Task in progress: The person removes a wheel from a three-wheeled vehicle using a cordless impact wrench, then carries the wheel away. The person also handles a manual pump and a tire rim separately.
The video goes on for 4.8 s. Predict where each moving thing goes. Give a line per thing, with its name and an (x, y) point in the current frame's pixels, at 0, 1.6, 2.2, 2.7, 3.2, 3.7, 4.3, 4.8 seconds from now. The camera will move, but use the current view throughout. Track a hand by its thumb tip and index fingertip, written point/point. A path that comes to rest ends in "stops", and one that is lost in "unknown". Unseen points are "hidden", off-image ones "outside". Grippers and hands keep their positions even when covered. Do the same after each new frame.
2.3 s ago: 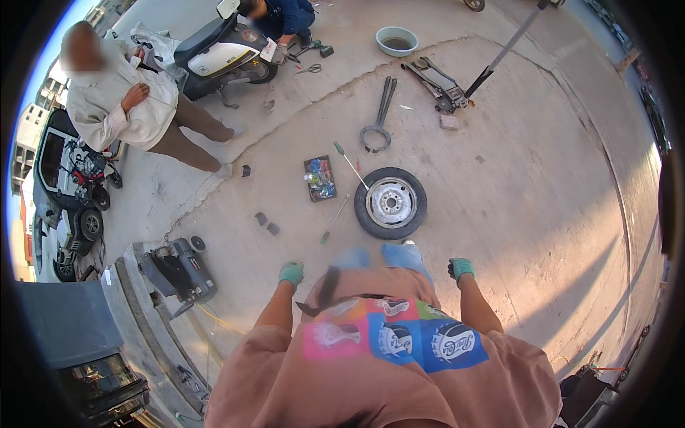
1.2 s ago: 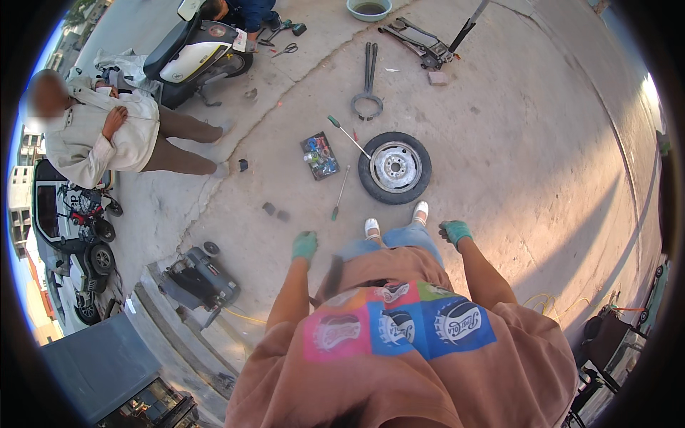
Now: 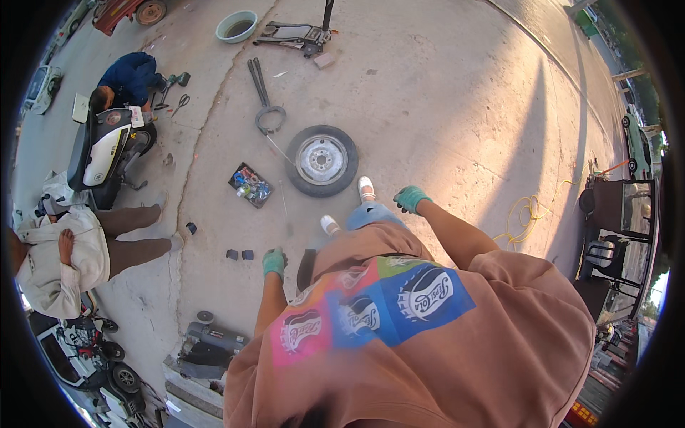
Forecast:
left hand: (279, 246)/(279, 248) (345, 190)/(345, 193) (311, 198)/(309, 207) (298, 174)/(287, 182) (299, 173)/(287, 180) (296, 172)/(287, 181) (317, 192)/(319, 203) (318, 193)/(319, 203)
right hand: (396, 197)/(399, 206) (384, 121)/(389, 129) (328, 132)/(333, 128) (297, 152)/(288, 147) (298, 156)/(292, 148) (297, 155)/(290, 148) (315, 128)/(318, 122) (319, 132)/(321, 125)

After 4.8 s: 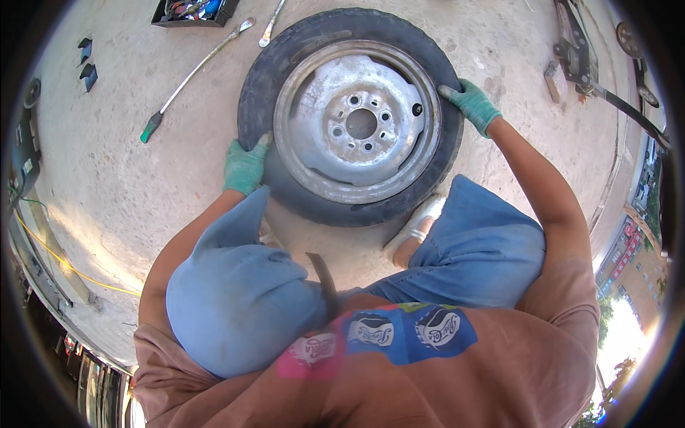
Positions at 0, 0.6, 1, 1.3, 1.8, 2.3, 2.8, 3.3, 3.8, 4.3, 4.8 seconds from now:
left hand: (269, 136)/(249, 143) (268, 136)/(246, 142) (268, 214)/(283, 191) (269, 215)/(289, 186) (273, 208)/(292, 184) (278, 206)/(288, 188) (326, 128)/(322, 115) (371, 118)/(370, 92) (385, 23)/(381, 22) (408, 65)/(401, 68) (426, 73)/(417, 76)
right hand: (439, 87)/(448, 83) (442, 89)/(449, 87) (419, 171)/(422, 161) (356, 254)/(327, 224) (353, 235)/(321, 219) (339, 222)/(317, 212) (359, 168)/(345, 146) (392, 144)/(386, 107) outside unknown

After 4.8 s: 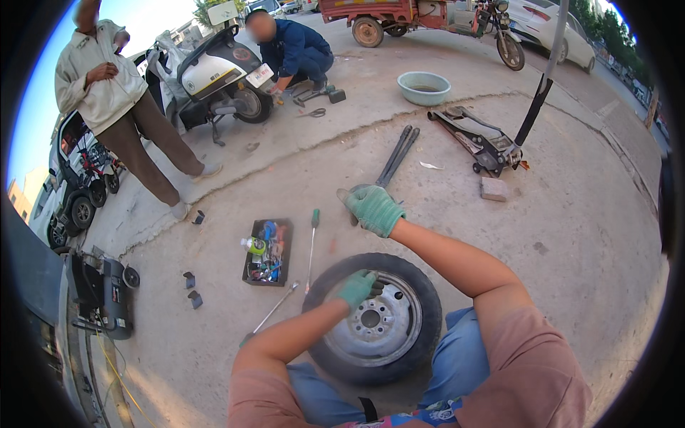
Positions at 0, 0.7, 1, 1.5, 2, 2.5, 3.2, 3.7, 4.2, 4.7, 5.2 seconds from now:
black tire on silver steel rim: (371, 319) (371, 319) (371, 319) (371, 319) (371, 319) (371, 319) (371, 319) (371, 318) (370, 316) (379, 305) (379, 305)
left hand: (376, 273)/(379, 277) (387, 269)/(393, 276) (386, 275)/(393, 279) (388, 281)/(394, 285) (393, 285)/(396, 292) (394, 291)/(399, 297) (393, 301)/(396, 305) (335, 288)/(326, 288) (327, 289)/(322, 291) (333, 301)/(329, 302) (357, 357)/(349, 361)
right hand: (339, 193)/(356, 221) (343, 257)/(356, 259) (340, 268)/(354, 269) (346, 278)/(355, 276) (348, 282)/(358, 280) (350, 287)/(360, 286) (370, 291)/(379, 286) (398, 262)/(407, 257) (386, 265)/(399, 263) (466, 189)/(456, 197) (565, 378)/(556, 393)

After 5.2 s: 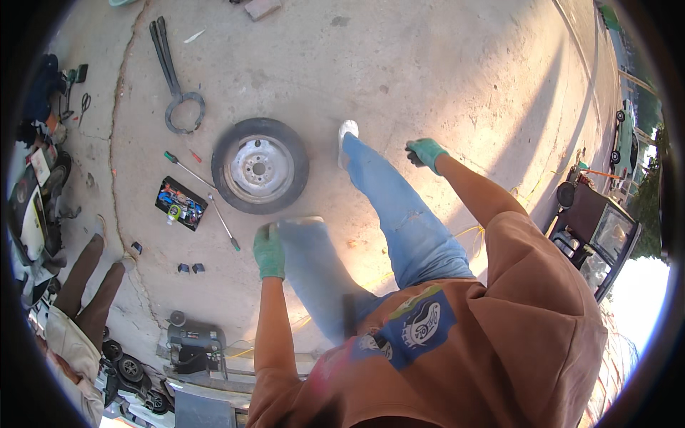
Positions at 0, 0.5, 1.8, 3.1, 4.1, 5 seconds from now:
left hand: (272, 227)/(273, 226) (303, 112)/(299, 117) (557, 4)/(555, 4) (611, 91)/(610, 90) (614, 119)/(613, 118) (616, 153)/(616, 152)
right hand: (406, 142)/(407, 152) (507, 169)/(499, 173) (581, 105)/(577, 102) (590, 113)/(588, 111) (599, 137)/(597, 137) (598, 131)/(598, 130)

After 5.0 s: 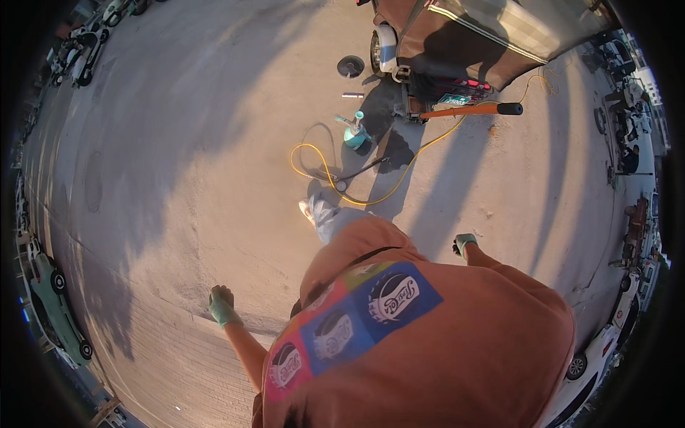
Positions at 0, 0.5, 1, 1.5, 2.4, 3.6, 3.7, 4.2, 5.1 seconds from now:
teal hand-pump spray bottle: (355, 136) (355, 136) (355, 136) (355, 136) (355, 136) (362, 118) (362, 98) (362, 79) (363, 79)
left hand: (213, 286)/(217, 287) (206, 259)/(208, 263) (168, 96)/(170, 98) (241, 33)/(241, 36) (336, 76)/(337, 77) (335, 103)/(334, 104) (327, 97)/(329, 98) (328, 87)/(333, 91) (324, 90)/(329, 94)
right hand: (455, 237)/(451, 240) (247, 98)/(247, 104) (327, 190)/(327, 192) (303, 107)/(300, 110) (321, 119)/(320, 122) (363, 125)/(355, 122) (364, 108)/(355, 105) (371, 95)/(362, 87) (370, 90)/(364, 85)

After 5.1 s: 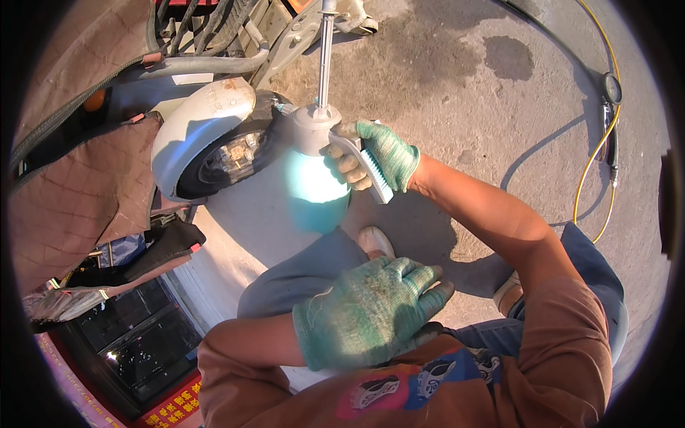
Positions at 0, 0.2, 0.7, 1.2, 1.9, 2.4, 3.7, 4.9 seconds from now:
teal hand-pump spray bottle: (316, 169) (315, 170) (317, 170) (316, 170) (345, 170) (462, 68) (482, 62) (480, 59)
left hand: (436, 328)/(444, 287) (435, 327)/(444, 285) (436, 325)/(444, 284) (436, 327)/(441, 284) (431, 332)/(442, 289) (412, 313)/(418, 272) (346, 285)/(351, 246) (378, 294)/(383, 248)
right hand: (341, 127)/(336, 154) (339, 130)/(337, 157) (336, 130)/(332, 158) (331, 132)/(331, 160) (353, 156)/(355, 166) (498, 61)/(502, 78) (508, 27)/(515, 37) (507, 27)/(516, 41)

